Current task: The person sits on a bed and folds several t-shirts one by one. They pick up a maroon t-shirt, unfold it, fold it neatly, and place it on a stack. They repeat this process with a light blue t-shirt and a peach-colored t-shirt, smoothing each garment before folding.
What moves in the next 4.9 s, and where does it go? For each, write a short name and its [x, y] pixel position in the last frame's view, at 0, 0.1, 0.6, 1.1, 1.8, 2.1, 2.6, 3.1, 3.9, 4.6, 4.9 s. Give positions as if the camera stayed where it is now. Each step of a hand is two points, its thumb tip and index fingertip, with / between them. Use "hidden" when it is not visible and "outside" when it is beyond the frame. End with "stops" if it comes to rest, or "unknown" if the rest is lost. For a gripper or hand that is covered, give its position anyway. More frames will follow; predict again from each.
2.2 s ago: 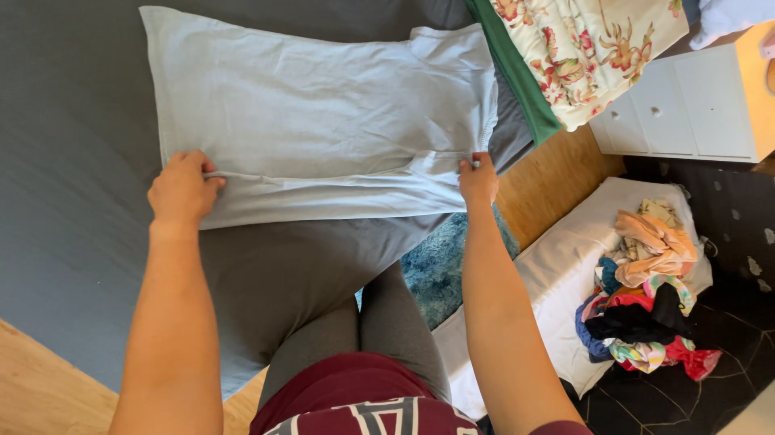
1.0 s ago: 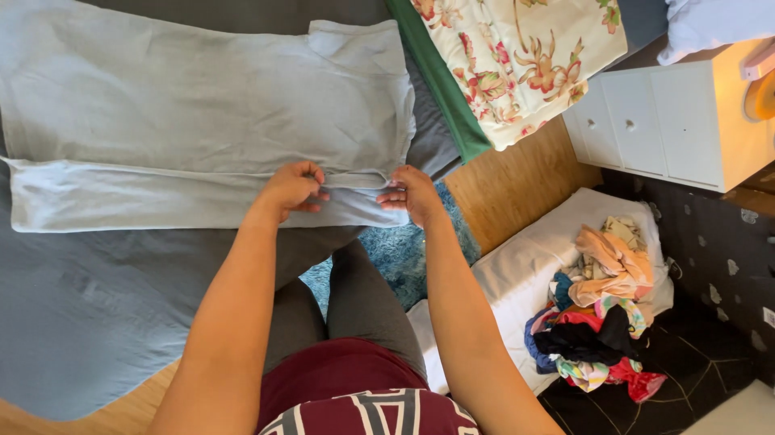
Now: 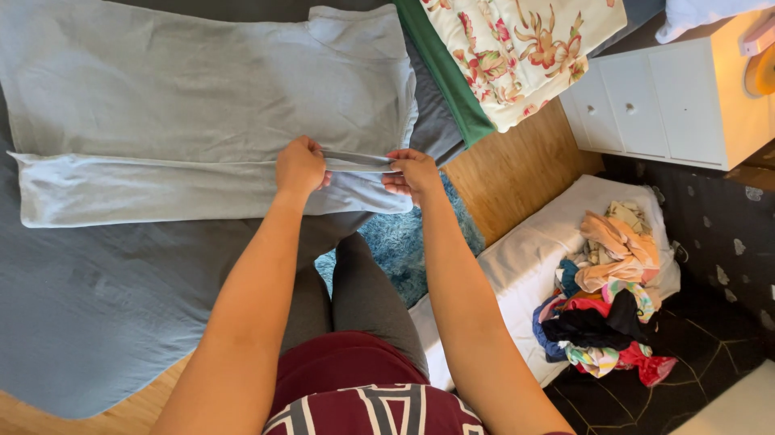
light blue t-shirt: [216, 121] [213, 119] [217, 106] [241, 107] [234, 116] [244, 113] [265, 121] [242, 148] [258, 162] [252, 177] [255, 180]
left hand: [316, 155]/[323, 156] [315, 162]/[324, 160] [309, 167]/[310, 168] [224, 176]/[201, 147] [371, 35]/[367, 22] [367, 39]/[365, 9] [245, 6]/[250, 8] [79, 95]/[79, 89] [67, 173]/[78, 155] [358, 192]/[355, 159] [360, 166]/[360, 161]
right hand: [394, 167]/[389, 157] [393, 173]/[388, 164] [406, 164]/[410, 161] [403, 153]/[412, 150] [449, 71]/[455, 75] [454, 67]/[463, 79] [440, 37]/[452, 29] [426, 70]/[432, 53] [443, 173]/[434, 159] [424, 177]/[419, 169] [426, 167]/[423, 164]

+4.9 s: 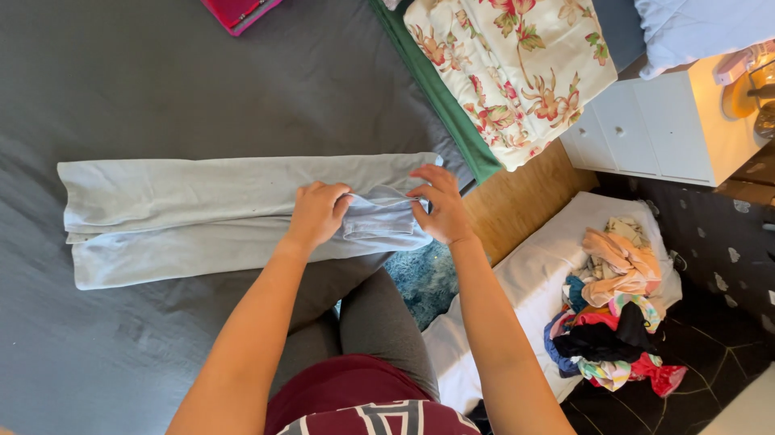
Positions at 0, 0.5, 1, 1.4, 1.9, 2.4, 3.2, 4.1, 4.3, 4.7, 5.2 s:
light blue t-shirt: [252, 215] [258, 208] [282, 194] [268, 193] [287, 178] [283, 173] [331, 176] [344, 192] [345, 193] [331, 187] [347, 171]
left hand: [350, 201]/[351, 196] [344, 179]/[336, 160] [292, 161]/[287, 160] [243, 150]/[240, 149] [89, 182]/[96, 176] [140, 189]/[131, 192] [248, 191]/[224, 174] [263, 183]/[239, 169] [275, 202]/[248, 203] [242, 194]/[235, 182] [355, 206]/[348, 171]
right hand: [411, 201]/[408, 198] [424, 174]/[425, 162] [346, 189]/[348, 170] [343, 192]/[344, 170] [313, 197]/[306, 171] [311, 212]/[295, 175] [335, 169]/[313, 172] [343, 196]/[354, 180] [334, 203]/[351, 172] [290, 181]/[299, 165] [375, 185]/[374, 180]

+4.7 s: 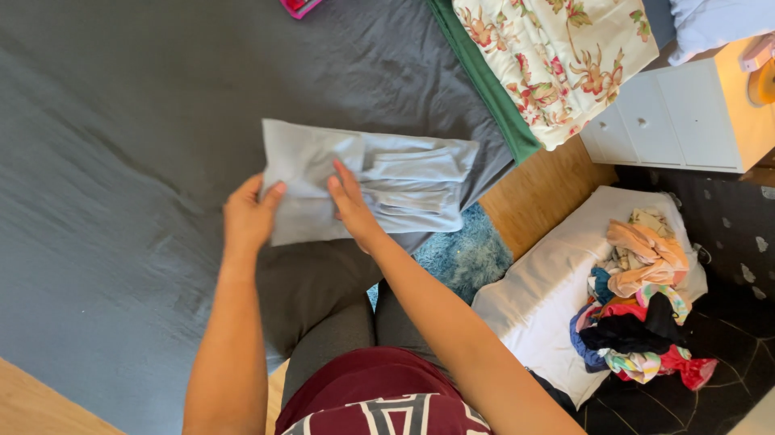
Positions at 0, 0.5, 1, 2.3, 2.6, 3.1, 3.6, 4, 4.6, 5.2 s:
light blue t-shirt: [366, 181] [384, 164] [385, 179] [371, 166] [371, 165] [363, 161] [362, 184] [237, 41] outside outside
left hand: [281, 190]/[273, 179] [397, 198]/[386, 164] [339, 192]/[315, 179] [338, 201]/[332, 207] [342, 194]/[327, 195] [327, 197]/[319, 202] [353, 217]/[338, 215] [224, 97]/[193, 74] [231, 6]/[209, 8] [309, 61]/[283, 4]
right hand: [330, 176]/[334, 161] [406, 179]/[402, 175] [414, 183]/[423, 174] [432, 170]/[432, 168] [420, 162]/[425, 159] [412, 158]/[418, 155] [403, 180]/[414, 179] [343, 28]/outside outside [355, 33]/outside

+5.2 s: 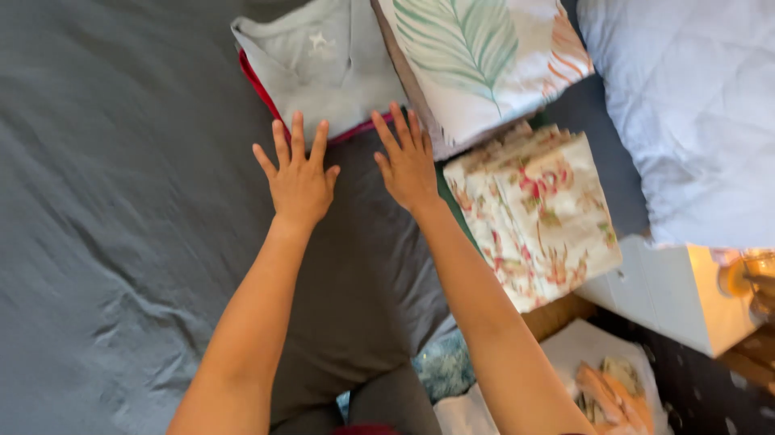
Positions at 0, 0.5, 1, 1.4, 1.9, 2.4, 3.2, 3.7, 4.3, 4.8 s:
peach t-shirt: [615, 401] [615, 401] [615, 401] [615, 401] [615, 401] [615, 401] [579, 384] [592, 391] outside outside
left hand: [334, 170]/[323, 124] [358, 282]/[358, 266] [436, 424]/[433, 402] outside outside outside [554, 401]/[547, 402] [582, 419]/[580, 397] outside outside
right hand: [378, 153]/[376, 114] [409, 316]/[407, 301] outside outside outside outside [550, 380]/[536, 382] [570, 400]/[566, 396] outside outside

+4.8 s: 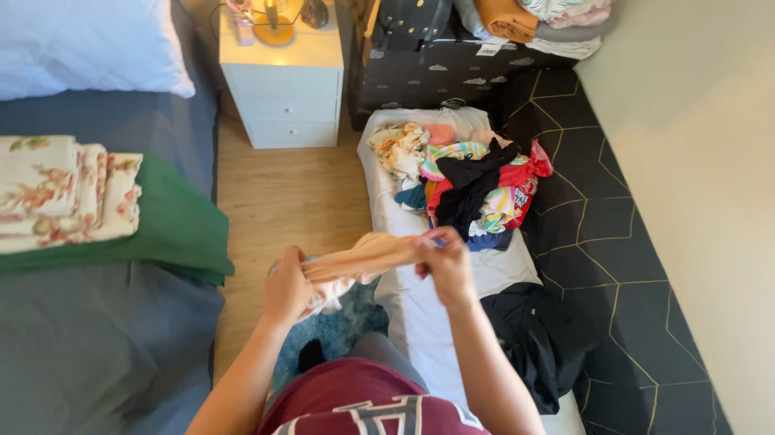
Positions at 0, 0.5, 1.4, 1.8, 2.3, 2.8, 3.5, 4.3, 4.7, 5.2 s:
peach t-shirt: [357, 263] [384, 260] [375, 257] [394, 282] [370, 260] [377, 300] [368, 299] [370, 278] [408, 271] [402, 290]
left hand: [309, 286]/[303, 260] [300, 252]/[302, 244] [379, 287]/[388, 257] [358, 257]/[365, 262] [325, 269]/[326, 261] [396, 328]/[397, 267] [360, 276]/[373, 269] [298, 274]/[263, 253] [355, 263]/[362, 261] [399, 311]/[403, 270]
right hand: [417, 241]/[424, 237] [507, 239]/[509, 249] [383, 252]/[372, 253] [384, 263]/[378, 269] [473, 211]/[457, 204] [365, 297]/[356, 279] [364, 278]/[353, 278] [438, 261]/[428, 241] [431, 253]/[437, 223] [436, 269]/[450, 248]

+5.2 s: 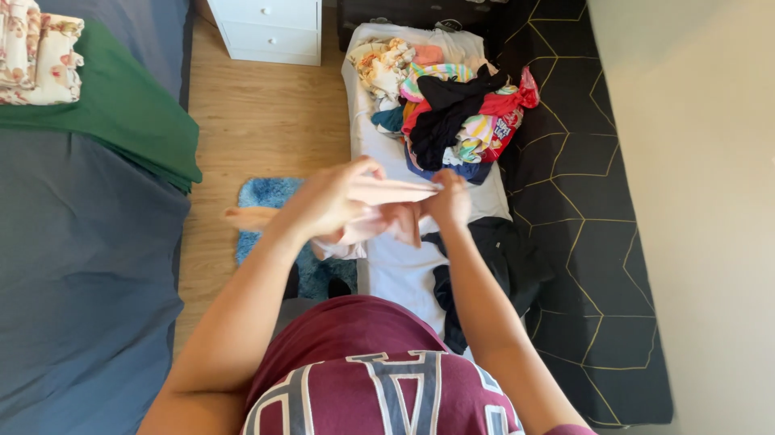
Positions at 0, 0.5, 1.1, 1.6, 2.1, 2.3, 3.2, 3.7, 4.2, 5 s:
peach t-shirt: [378, 211] [348, 196] [340, 170] [331, 255] [329, 126] [340, 267] [188, 121] outside outside outside
left hand: [369, 220]/[377, 179] [265, 175]/[275, 161] [225, 162]/[247, 140] [235, 279]/[233, 288] [236, 191]/[231, 192] [253, 300]/[251, 300] [43, 202]/[33, 163] outside outside outside
right hand: [418, 203]/[434, 182] [434, 185]/[428, 166] [448, 147]/[440, 135] [416, 246]/[422, 246] [434, 164]/[432, 163] [422, 239]/[427, 243] [323, 63]/[302, 62] outside outside [54, 134]/[76, 129]

